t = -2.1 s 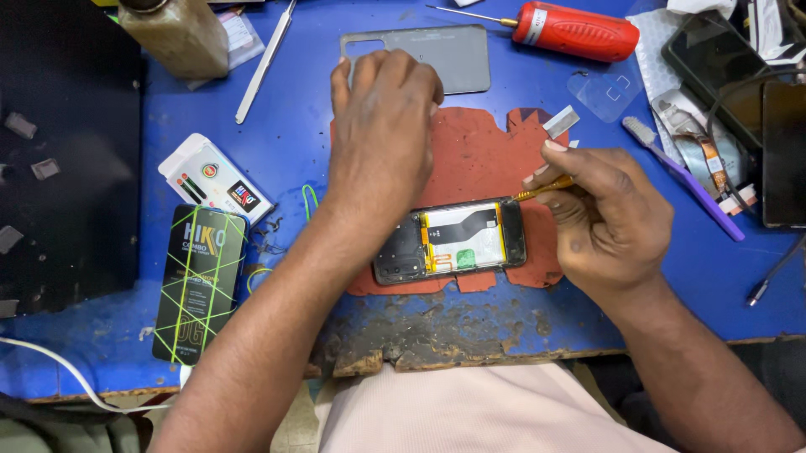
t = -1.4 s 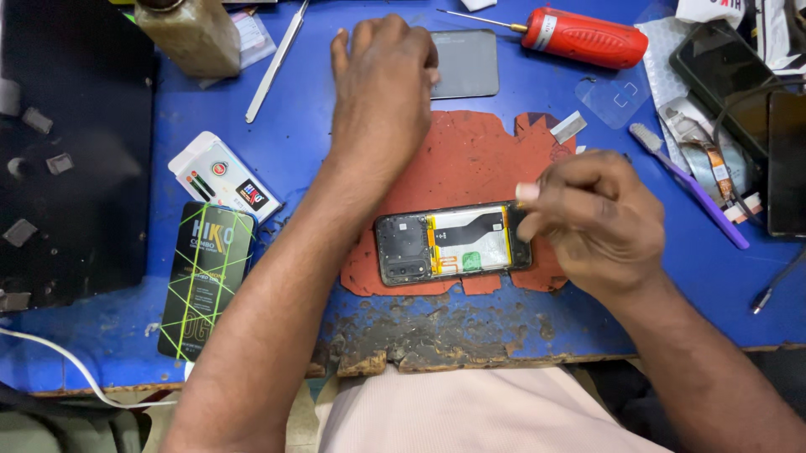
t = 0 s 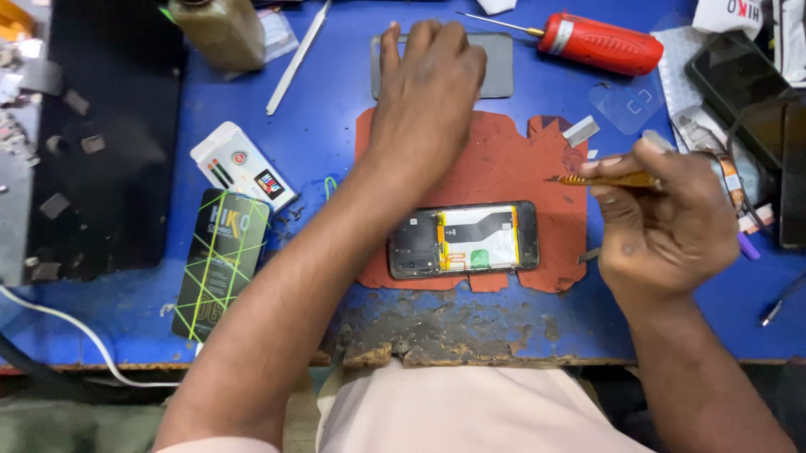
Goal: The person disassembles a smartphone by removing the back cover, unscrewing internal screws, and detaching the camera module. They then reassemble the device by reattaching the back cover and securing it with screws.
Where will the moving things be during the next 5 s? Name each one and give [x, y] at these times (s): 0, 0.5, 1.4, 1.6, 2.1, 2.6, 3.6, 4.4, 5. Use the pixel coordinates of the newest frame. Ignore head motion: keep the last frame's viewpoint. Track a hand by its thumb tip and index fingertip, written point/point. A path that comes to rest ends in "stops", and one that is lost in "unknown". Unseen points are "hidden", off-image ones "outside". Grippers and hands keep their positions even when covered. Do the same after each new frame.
gold precision screwdriver: [611, 181] [632, 195] [496, 209] [478, 217] [475, 210] [485, 209] [477, 201] [440, 209] [477, 214]
left hand: [461, 92]/[471, 75] [407, 271]/[394, 188] [446, 293]/[430, 199] [442, 289]/[431, 193] [426, 187]/[447, 156] [444, 206]/[448, 192] [413, 197]/[415, 192] [424, 223]/[425, 208] [439, 229]/[439, 207]
right hand: [596, 178]/[640, 151] [616, 197]/[676, 172] [493, 219]/[499, 186] [495, 227]/[470, 214] [495, 212]/[472, 191] [509, 213]/[485, 181] [484, 200]/[469, 173] [453, 217]/[433, 191] [479, 213]/[477, 183]

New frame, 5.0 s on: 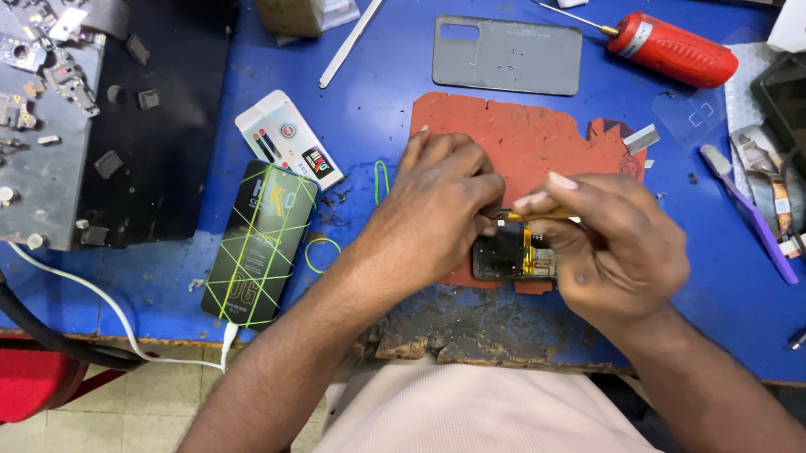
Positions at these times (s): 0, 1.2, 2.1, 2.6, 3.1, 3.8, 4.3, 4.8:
gold precision screwdriver: [542, 214] hidden [554, 240] [526, 251] [526, 253] [511, 260] [505, 252] [510, 252]
left hand: [484, 224]/[488, 202] [490, 192]/[480, 182] [494, 240]/[486, 227] [482, 187]/[473, 180] [491, 165]/[466, 178] [497, 184]/[467, 183] [489, 202]/[473, 192] [491, 197]/[472, 194]
right hand: [538, 213]/[552, 182] [517, 259]/[495, 251] [551, 244]/[580, 214] [526, 250]/[544, 221] [524, 255]/[542, 227] [518, 270]/[515, 260] [532, 259]/[516, 247] [532, 258]/[516, 239]

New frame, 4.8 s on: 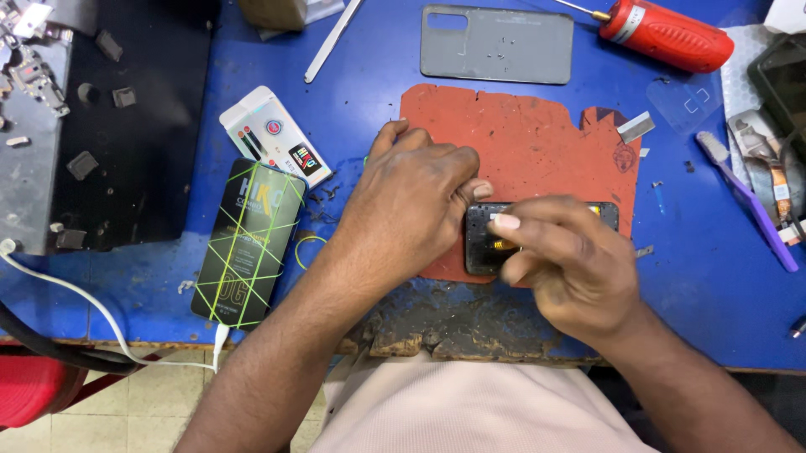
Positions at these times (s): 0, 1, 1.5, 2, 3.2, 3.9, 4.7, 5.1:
gold precision screwdriver: [502, 244] [565, 239] [525, 257] [528, 238] [599, 255] [537, 278] [529, 263] [523, 260]
left hand: [483, 189]/[463, 187] [482, 198]/[474, 194] [475, 190]/[471, 191] [494, 206]/[471, 204] [492, 244]/[500, 233] [480, 189]/[478, 188] [494, 19]/[499, 20] [502, 7]/outside
right hand: [526, 250]/[507, 231] [558, 243]/[585, 207] [544, 256]/[535, 251] [561, 243]/[544, 226] [575, 255]/[615, 225] [534, 290]/[546, 278] [541, 274]/[530, 272] [542, 267]/[530, 253]

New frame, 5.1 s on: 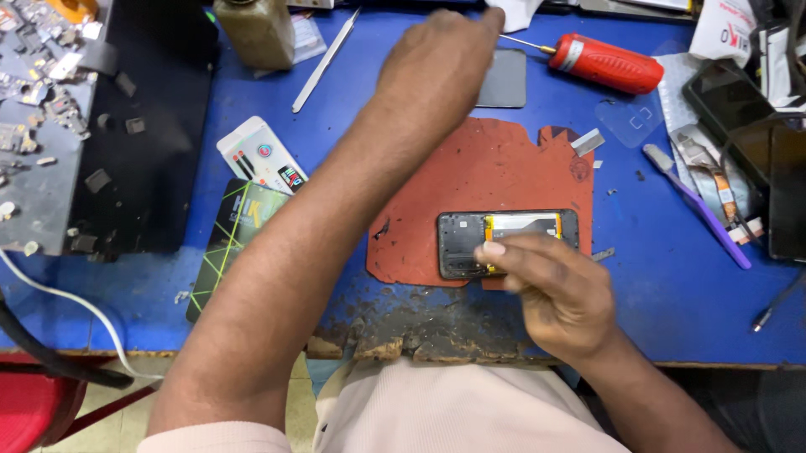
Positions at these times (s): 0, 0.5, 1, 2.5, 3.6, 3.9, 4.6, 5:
gold precision screwdriver: [491, 264] [501, 268] [527, 273] [470, 273] [640, 233] [562, 273] [536, 306] [543, 302]
left hand: [464, 47]/[483, 22] [441, 161]/[417, 171] [481, 280]/[484, 259] [448, 71]/[448, 69] [441, 190]/[454, 179] [467, 65]/[469, 62] [458, 291]/[459, 232] [459, 298]/[460, 244]
right hand: [511, 272]/[494, 257] [507, 274]/[505, 258] [530, 274]/[542, 251] [484, 281]/[470, 266] [618, 250]/[634, 206] [561, 281]/[524, 248] [537, 314]/[488, 275] [536, 308]/[490, 277]

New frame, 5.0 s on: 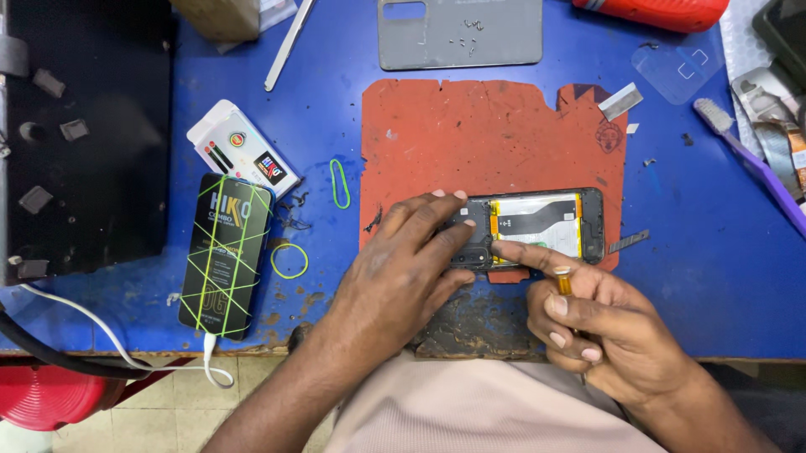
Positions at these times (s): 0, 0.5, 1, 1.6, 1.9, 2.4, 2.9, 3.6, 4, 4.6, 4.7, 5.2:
black smartphone with exposed battery: [521, 228] [521, 228] [521, 228] [521, 228] [521, 228] [521, 228] [521, 228] [518, 233] [516, 230] [471, 207] [468, 201] [532, 218]
gold precision screwdriver: [564, 287] [569, 289] [584, 286] [519, 265] [518, 260] [516, 261] [555, 252] [675, 193] [674, 206] [673, 238] stops
camera lens cover: [470, 258] [470, 258] [471, 265] [456, 263] [443, 270] [380, 134] [373, 135] stops
left hand: [468, 284]/[468, 225] [469, 283]/[472, 230] [469, 284]/[469, 255] [449, 288]/[462, 271] [444, 276]/[442, 263] [383, 150]/[373, 110] [423, 238]/[424, 198] [466, 297]/[464, 201] [469, 275]/[458, 201] [442, 187]/[404, 138] [441, 184]/[401, 138] [484, 223]/[497, 165]
right hand: [555, 296]/[505, 256] [554, 296]/[505, 258] [567, 298]/[531, 259] [500, 271]/[497, 251] [498, 271]/[500, 255] [494, 269]/[498, 253] [531, 263]/[540, 248] [653, 196]/[671, 176] [572, 263]/[582, 209] [522, 261]/[549, 196] [529, 262]/[552, 192] [637, 186]/[643, 132]

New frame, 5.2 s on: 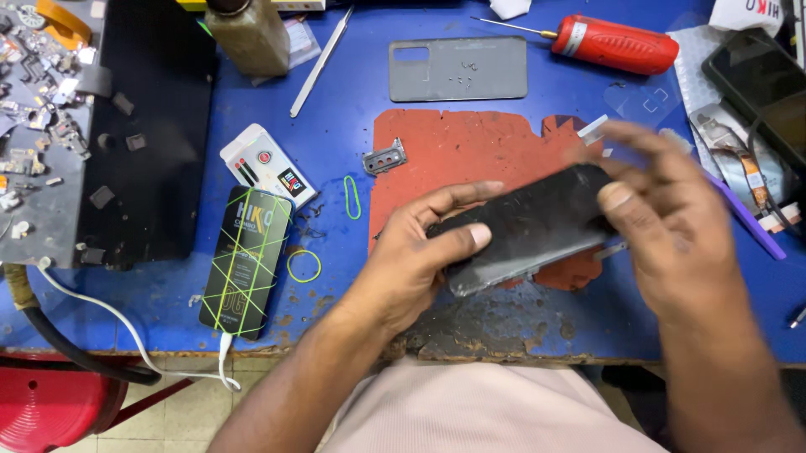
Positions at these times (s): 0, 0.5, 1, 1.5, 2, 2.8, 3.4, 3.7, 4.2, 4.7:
black smartphone with exposed battery: [523, 229] [519, 209] [517, 208] [503, 207] [457, 167] [428, 185] [528, 262] [530, 259] [524, 249] [512, 243]
SIM card tray: hidden hidden hidden [491, 258] [483, 245] [499, 81] stops
left hand: [480, 234]/[492, 185] [466, 215]/[484, 183] [466, 218]/[481, 182] [473, 226]/[472, 170] [439, 201]/[418, 144] [400, 226]/[400, 171] [495, 270]/[524, 243] [499, 275]/[515, 235] [497, 268]/[514, 234] [501, 250]/[515, 215]
right hand: [612, 202]/[614, 157] [509, 281]/[500, 264] [500, 282]/[491, 268] [496, 291]/[497, 275] [508, 252]/[512, 230] [518, 89]/[538, 61] [569, 246]/[638, 221] [573, 237]/[631, 228] [590, 220]/[608, 217] [510, 259]/[523, 268]

